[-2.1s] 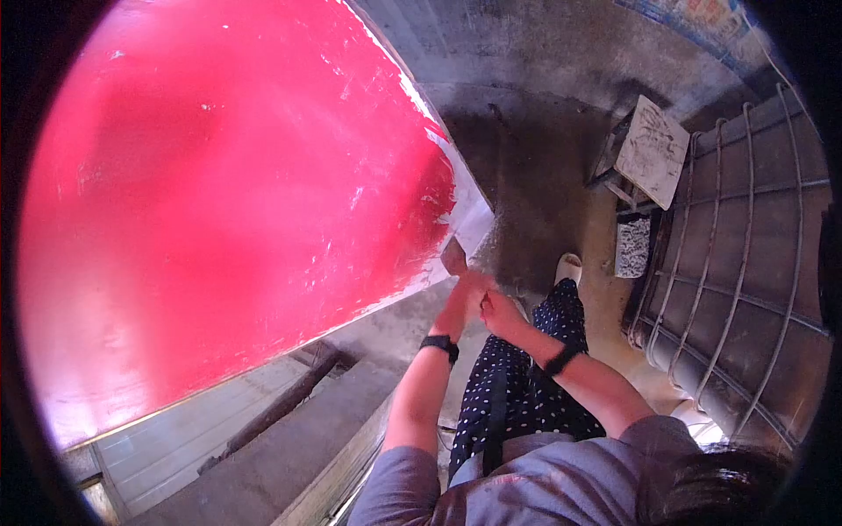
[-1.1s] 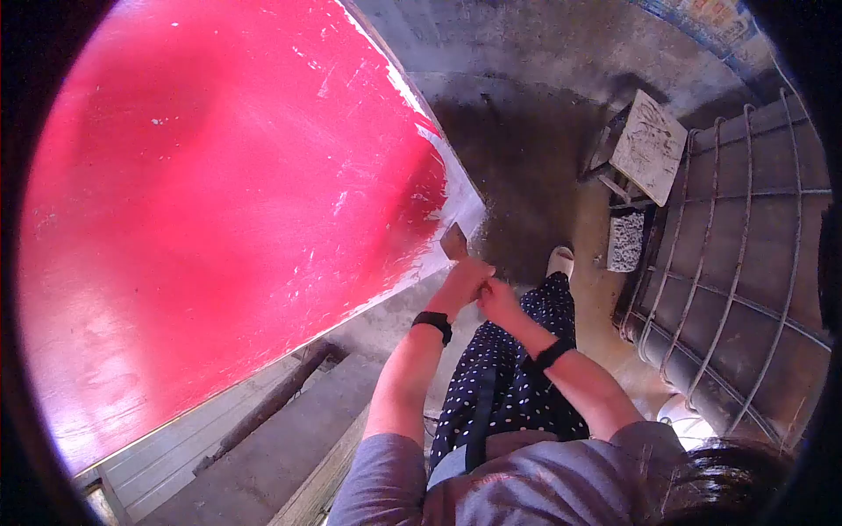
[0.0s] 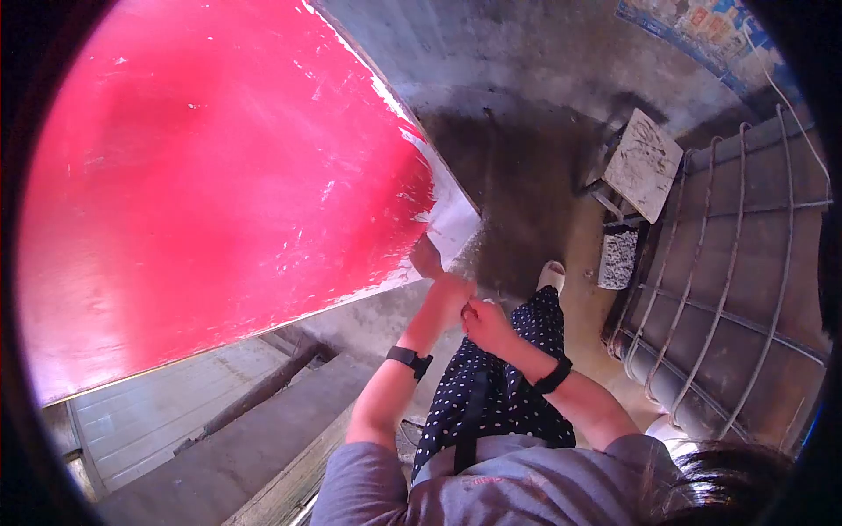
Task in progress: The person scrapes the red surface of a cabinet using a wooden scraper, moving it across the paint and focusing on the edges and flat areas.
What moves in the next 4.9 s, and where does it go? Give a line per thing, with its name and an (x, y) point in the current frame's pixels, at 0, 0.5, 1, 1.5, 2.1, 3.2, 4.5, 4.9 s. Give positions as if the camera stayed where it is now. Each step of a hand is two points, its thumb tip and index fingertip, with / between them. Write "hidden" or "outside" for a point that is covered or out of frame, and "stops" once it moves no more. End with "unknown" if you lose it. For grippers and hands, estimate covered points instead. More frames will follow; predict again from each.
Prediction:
wooden scraper: (429, 262) (426, 269) (406, 290) (413, 280) (411, 282) (395, 299) (368, 347) (356, 367)
left hand: (467, 309)/(466, 299) (472, 311)/(469, 304) (447, 333)/(448, 324) (444, 318)/(440, 313) (448, 318)/(446, 309) (441, 341)/(437, 333) (424, 366)/(415, 354) (419, 390)/(424, 365)
right hand: (468, 313)/(463, 317) (475, 317)/(469, 320) (445, 339)/(437, 340) (434, 324)/(432, 323) (444, 317)/(439, 319) (435, 355)/(429, 340) (449, 410)/(433, 386) (434, 467)/(401, 433)

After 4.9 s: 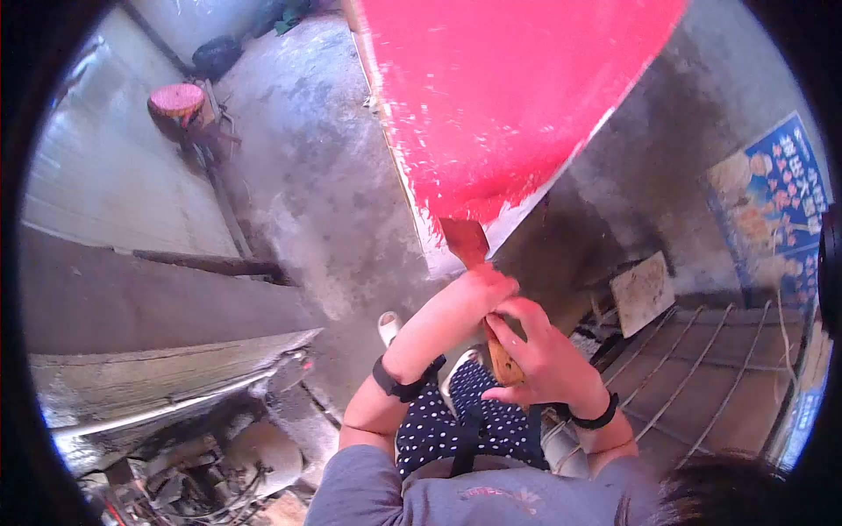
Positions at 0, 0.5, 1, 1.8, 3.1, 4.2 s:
wooden scraper: (472, 252) (443, 220) (406, 220) (417, 219) (510, 315) (522, 315)
left hand: (497, 309)/(523, 286) (510, 270)/(509, 243) (465, 257)/(459, 237) (481, 255)/(470, 237) (520, 348)/(532, 329) (521, 368)/(529, 337)
right hand: (491, 385)/(495, 327) (461, 335)/(466, 336) (412, 356)/(442, 345) (433, 326)/(448, 317) (541, 363)/(543, 348) (525, 364)/(535, 345)

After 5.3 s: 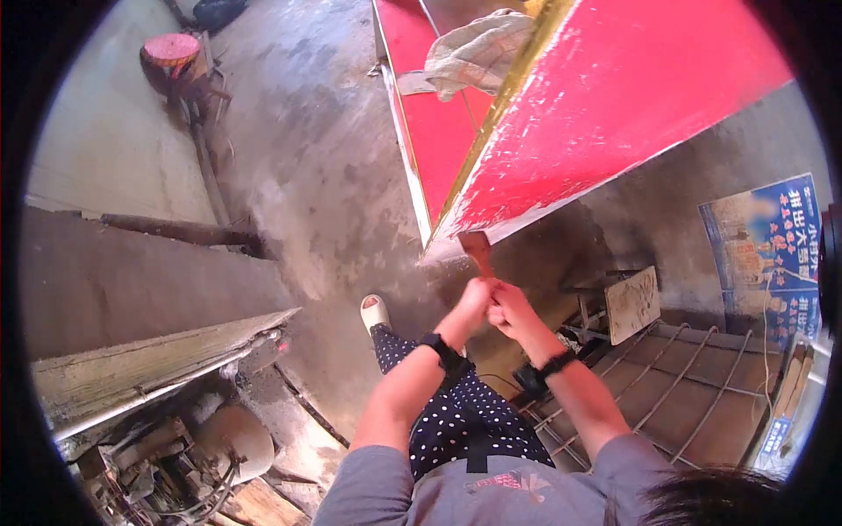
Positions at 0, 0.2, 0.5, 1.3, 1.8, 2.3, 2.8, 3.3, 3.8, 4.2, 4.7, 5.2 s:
wooden scraper: (480, 255) (496, 249) (488, 251) (522, 244) (490, 242) (533, 263) (586, 243) (589, 224) (604, 226) (557, 225) (565, 222) (561, 229)
left hand: (497, 279)/(501, 285) (520, 281)/(520, 285) (500, 262)/(505, 273) (535, 248)/(548, 257) (505, 242)/(513, 247) (547, 284)/(552, 300) (576, 281)/(564, 270) (618, 266)/(627, 245) (639, 246)/(629, 255) (594, 227)/(585, 240) (597, 239)/(587, 246) (590, 245)/(580, 248)
right hand: (490, 288)/(490, 293) (519, 292)/(520, 296) (495, 275)/(495, 274) (553, 300)/(555, 277) (511, 266)/(512, 259) (551, 321)/(548, 307) (601, 300)/(598, 285) (635, 270)/(618, 259) (649, 342)/(649, 315) (587, 268)/(604, 264) (594, 280)/(610, 278) (591, 282)/(607, 281)

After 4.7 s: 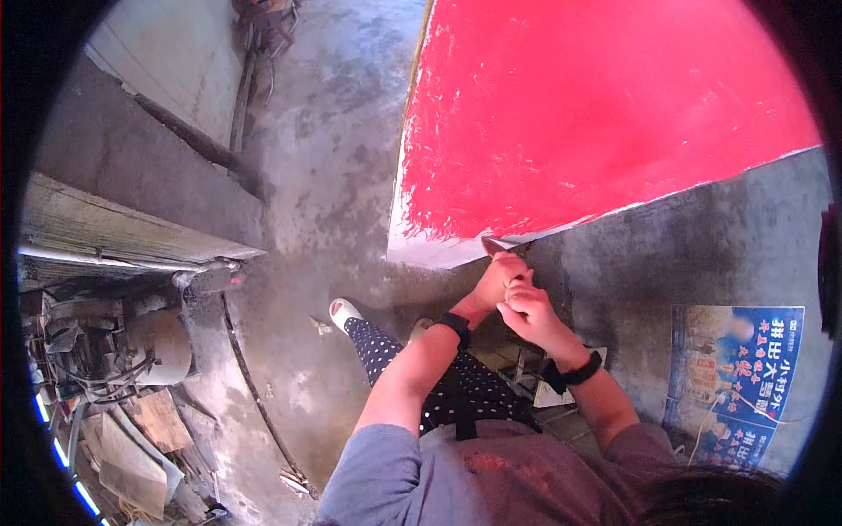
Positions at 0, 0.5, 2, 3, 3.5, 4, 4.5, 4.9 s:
wooden scraper: (496, 249) (491, 255) (506, 254) (533, 259) (534, 262) (525, 261) (531, 264) (528, 271)
left hand: (529, 280)/(517, 283) (522, 285)/(511, 284) (542, 281)/(527, 283) (559, 297)/(548, 296) (555, 306)/(547, 302) (544, 302)/(540, 298) (544, 311)/(541, 304) (538, 314)/(534, 312)
right hand: (498, 310)/(516, 315) (498, 313)/(515, 319) (534, 314)/(537, 323) (539, 348)/(557, 349) (536, 352)/(546, 355) (536, 341)/(544, 344) (536, 345)/(540, 350) (521, 359)/(529, 363)

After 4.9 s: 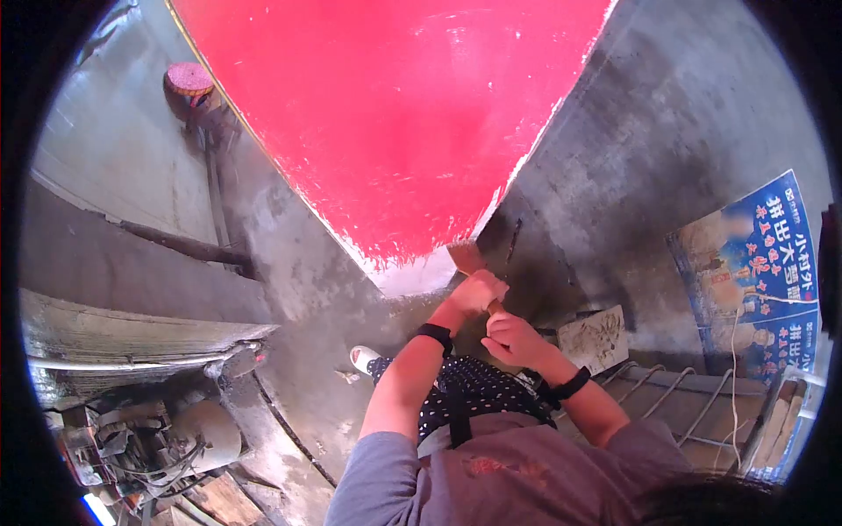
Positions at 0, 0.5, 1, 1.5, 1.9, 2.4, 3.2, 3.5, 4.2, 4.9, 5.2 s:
wooden scraper: (470, 262) (488, 245) (493, 240) (475, 250) (488, 246) (478, 250) (472, 261) (485, 253) (476, 251) (473, 256) (464, 260)
left hand: (501, 297)/(496, 296) (505, 306)/(510, 298) (497, 298)/(509, 285) (481, 287)/(481, 276) (492, 294)/(499, 282) (488, 291)/(496, 278) (495, 304)/(502, 299) (500, 302)/(508, 293) (485, 287)/(489, 281) (481, 294)/(486, 289) (478, 299)/(480, 293)
right hand: (485, 342)/(495, 344) (486, 357)/(505, 359) (485, 348)/(501, 349) (469, 306)/(478, 310) (478, 322)/(487, 324) (473, 321)/(483, 325) (503, 303)/(504, 300) (501, 307)/(501, 313) (484, 284)/(490, 283) (481, 299)/(488, 305) (467, 302)/(472, 306)

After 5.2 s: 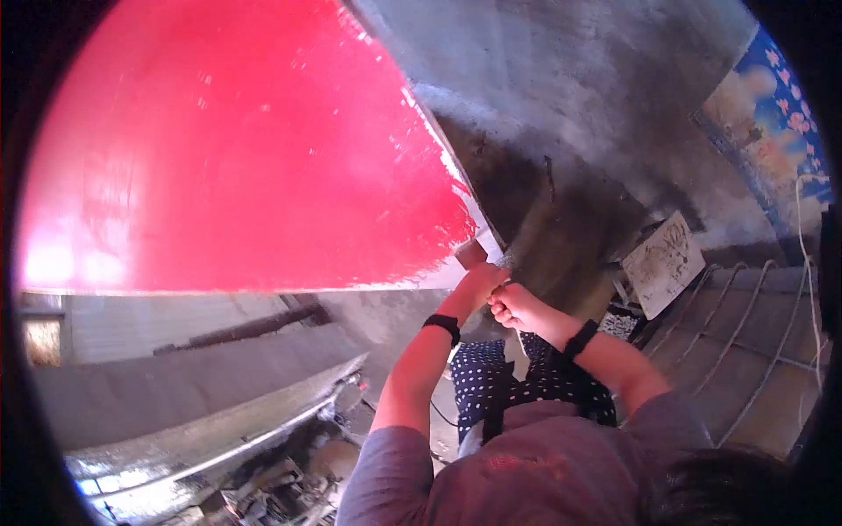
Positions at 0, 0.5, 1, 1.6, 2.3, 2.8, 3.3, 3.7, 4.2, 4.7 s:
wooden scraper: (472, 256) (468, 259) (467, 261) (461, 262) (460, 263) (465, 259) (454, 265) stops
left hand: (504, 287)/(504, 280) (501, 286)/(503, 277) (489, 286)/(487, 276) (484, 287)/(484, 278) (484, 284)/(484, 276) (487, 284)/(485, 277) (481, 286)/(478, 284) (475, 289)/(474, 282) stops
right hand: (489, 300)/(495, 303) (491, 292)/(495, 296) (486, 287)/(489, 289) (482, 295)/(485, 297) (482, 288)/(485, 291) (485, 287)/(489, 288) (479, 288)/(486, 289) (477, 288)/(481, 288) (477, 293)/(482, 296) (477, 304)/(482, 306)

